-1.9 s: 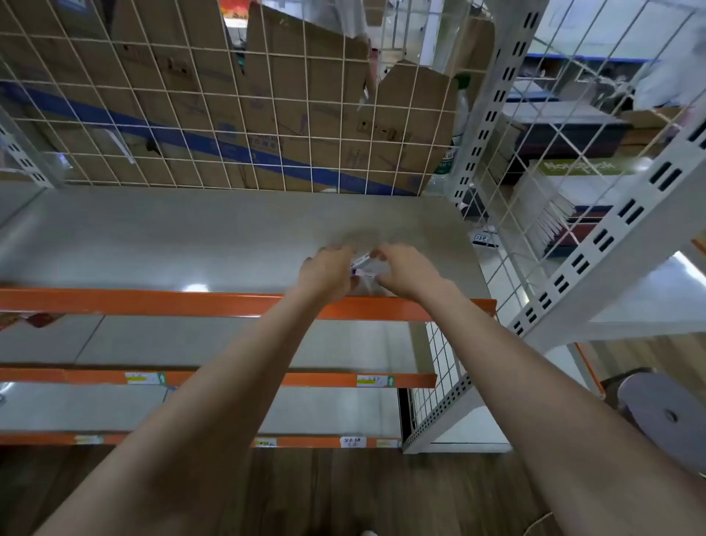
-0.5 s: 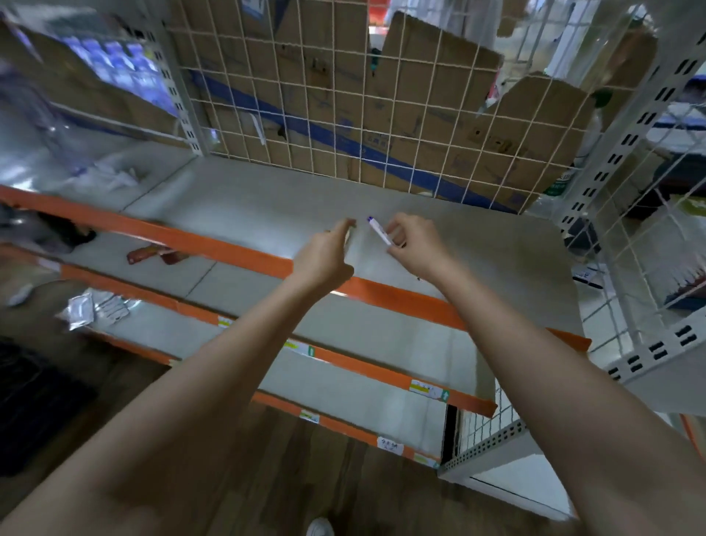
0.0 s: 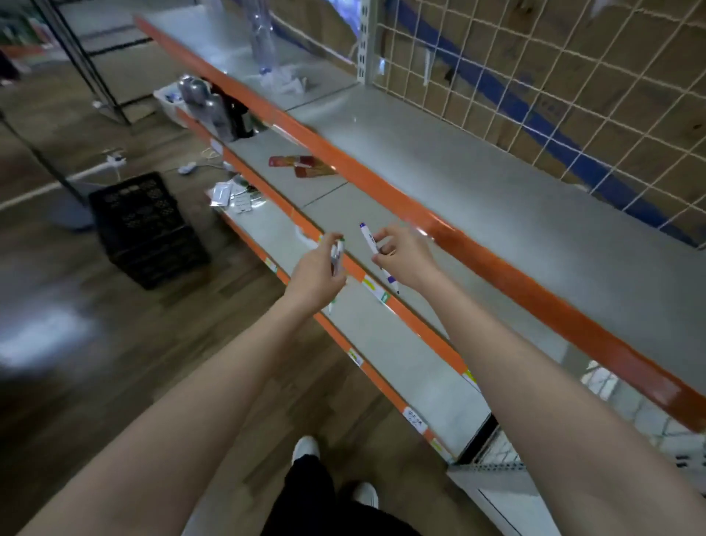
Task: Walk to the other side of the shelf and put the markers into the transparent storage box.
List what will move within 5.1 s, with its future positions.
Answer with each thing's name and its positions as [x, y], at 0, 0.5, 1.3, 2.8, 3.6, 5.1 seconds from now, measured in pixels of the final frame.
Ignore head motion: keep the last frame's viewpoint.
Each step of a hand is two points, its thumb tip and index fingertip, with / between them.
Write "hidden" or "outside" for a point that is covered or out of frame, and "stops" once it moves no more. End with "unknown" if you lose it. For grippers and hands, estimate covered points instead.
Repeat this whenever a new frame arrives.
white marker with green cap: [336, 256] [222, 351] [27, 387] outside outside hidden
white marker with purple cap: [376, 253] [283, 325] [100, 335] outside outside hidden
left hand: [339, 267]/[341, 236] [221, 352]/[212, 318] [27, 384]/[0, 355] outside outside unknown
right hand: [379, 257]/[375, 244] [286, 331]/[281, 319] [93, 335]/[88, 324] outside outside unknown

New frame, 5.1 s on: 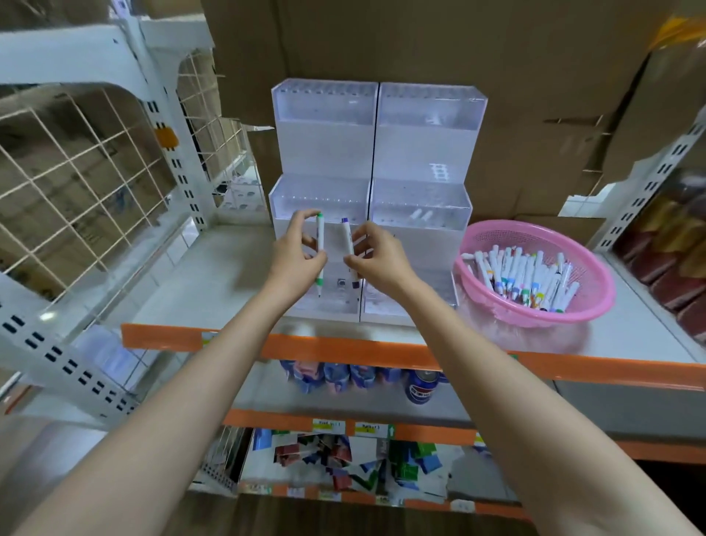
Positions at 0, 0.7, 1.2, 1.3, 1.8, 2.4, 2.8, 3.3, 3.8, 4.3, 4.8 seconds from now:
white marker with green cap: [320, 250] [284, 223] [275, 229] [276, 228] [276, 224] [279, 228] [283, 233] [281, 233] [285, 244] stops
white marker with purple cap: [350, 251] [320, 238] [300, 239] [305, 234] [299, 224] [300, 228] [302, 231] [300, 231] [309, 232] [298, 238] [295, 239]
left hand: [321, 249]/[319, 213] [285, 223]/[274, 184] [275, 232]/[269, 192] [276, 231]/[270, 192] [278, 223]/[269, 197] [280, 227]/[271, 202] [281, 233]/[277, 210] [278, 233]/[277, 208] [283, 246]/[284, 226] stops
right hand: [346, 255]/[353, 241] [314, 243]/[321, 231] [290, 244]/[298, 233] [296, 239]/[303, 228] [291, 228]/[300, 223] [295, 232]/[300, 224] [296, 235]/[302, 229] [296, 234]/[298, 231] [304, 236]/[307, 233] [294, 242]/[289, 239] [297, 234]/[294, 247]

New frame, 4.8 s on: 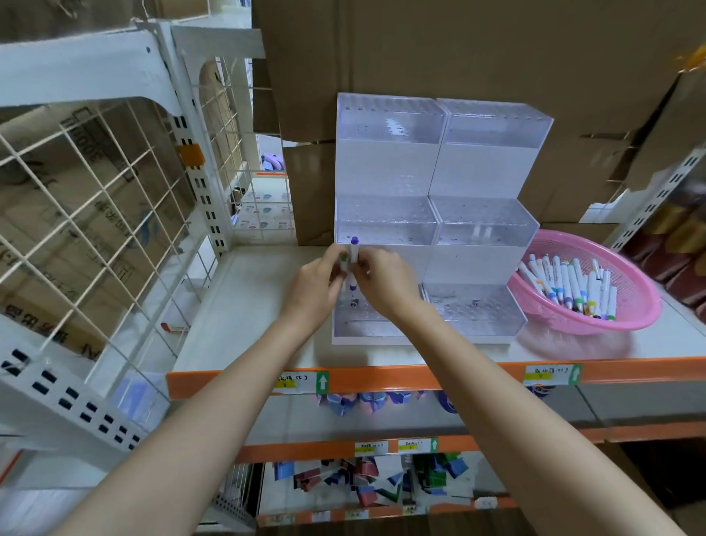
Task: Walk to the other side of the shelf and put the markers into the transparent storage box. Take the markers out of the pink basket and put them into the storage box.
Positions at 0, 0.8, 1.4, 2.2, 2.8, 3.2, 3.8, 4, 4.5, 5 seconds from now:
white marker with purple cap: [354, 263] [353, 275] [352, 277] stops
left hand: [344, 272]/[349, 253] [325, 285]/[336, 257] [317, 290]/[333, 258] [322, 291]/[336, 252] [414, 305]/[422, 263] [528, 317]/[533, 291] [551, 278]/[545, 275] [548, 276]/[548, 279] [555, 281]/[543, 259] [552, 277]/[540, 256]
right hand: [361, 259]/[358, 272] [358, 267]/[360, 276] [355, 272]/[360, 279] [355, 257]/[355, 255] [424, 293]/[433, 266] [544, 304]/[551, 280] [595, 282]/[593, 275] [583, 273]/[581, 267] [579, 283]/[579, 266] [584, 284]/[583, 286]

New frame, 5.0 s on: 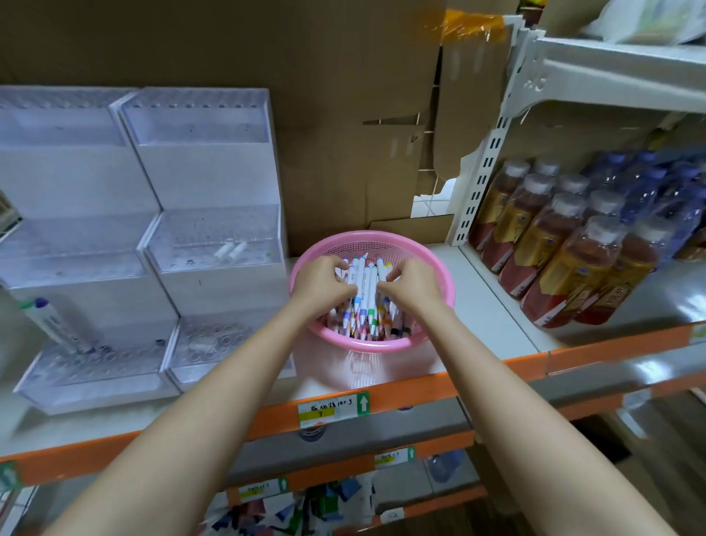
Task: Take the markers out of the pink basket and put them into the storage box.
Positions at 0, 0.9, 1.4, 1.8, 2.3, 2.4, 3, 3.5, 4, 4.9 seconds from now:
white marker with blue cap: hidden [325, 266] [140, 294] [62, 312] [60, 294] [62, 294] [76, 314] [80, 325] [78, 330] [85, 324]
white marker with light blue cap: hidden [347, 256] [185, 284] [104, 300] [86, 291] [82, 291] [82, 300] [79, 304] stops
left hand: [352, 289]/[346, 263] [331, 266]/[329, 227] [134, 293]/[112, 252] [44, 306]/[30, 272] [37, 279]/[24, 264] [40, 280]/[26, 264] [53, 295]/[48, 284] [62, 306]/[60, 299] [55, 315]/[51, 309] [28, 333]/[49, 302]
right hand: [386, 292]/[390, 294] [342, 271]/[344, 219] [180, 295]/[167, 242] [104, 306]/[74, 261] [82, 291]/[61, 257] [74, 289]/[54, 255] [65, 296]/[63, 272] [64, 296]/[56, 274] [71, 297]/[62, 276] [62, 303]/[58, 284]

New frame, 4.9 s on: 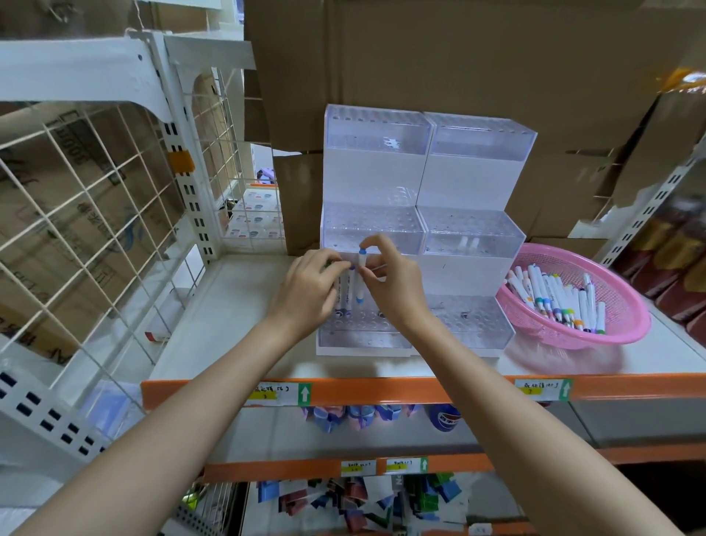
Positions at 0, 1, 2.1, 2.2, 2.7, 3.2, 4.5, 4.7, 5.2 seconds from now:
white marker with light blue cap: [361, 274] [360, 290] stops
white marker with teal cap: hidden hidden hidden hidden hidden hidden [545, 265] [555, 261] [567, 249]
white marker with pink cap: hidden hidden hidden hidden hidden hidden [587, 286] [592, 273] [584, 268]
left hand: [327, 286]/[344, 265] [340, 316]/[339, 272] [538, 330]/[520, 305] [557, 326]/[541, 301] [566, 295]/[546, 274] [549, 285]/[522, 270] [552, 270]/[548, 245] [559, 267]/[562, 234] [569, 246]/[581, 219]
right hand: [359, 267]/[362, 252] [364, 276]/[364, 267] [558, 316]/[557, 283] [578, 312]/[579, 280] [577, 295]/[582, 276] [567, 289]/[575, 280] [584, 280]/[586, 264] [588, 268]/[589, 250] [578, 259]/[589, 240]

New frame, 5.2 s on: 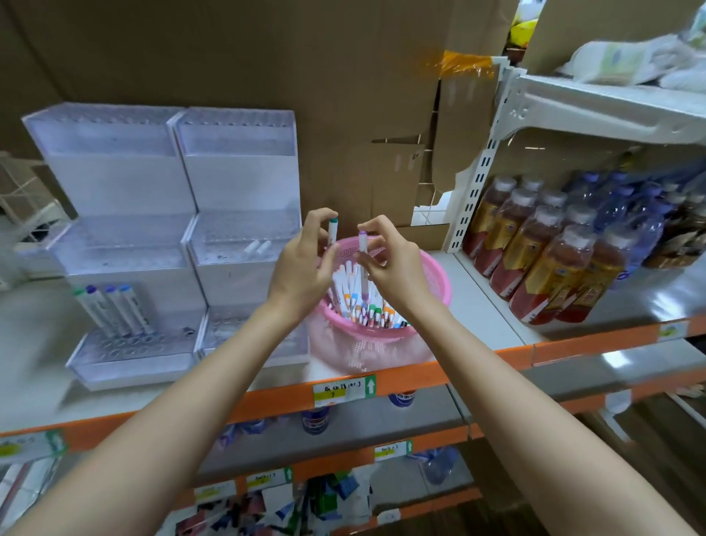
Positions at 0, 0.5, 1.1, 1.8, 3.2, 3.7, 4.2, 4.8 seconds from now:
white marker with teal cap: [331, 248] [182, 268] [115, 282] [125, 287] [140, 312] stops
white marker with pink cap: [363, 263] [237, 267] [161, 286] [138, 281] [149, 287] [143, 288] [146, 295] [153, 310]
left hand: [336, 244]/[335, 215] [196, 259]/[178, 227] [124, 264]/[110, 243] [127, 271]/[118, 264] [139, 295]/[132, 291] [120, 296]/[128, 289] [105, 315]/[127, 284] [104, 323]/[127, 287]
right hand: [358, 255]/[363, 234] [229, 252]/[231, 230] [154, 270]/[160, 249] [141, 263]/[143, 253] [150, 272]/[149, 255] [145, 271]/[145, 263] [147, 275]/[148, 270] [163, 291]/[156, 287]

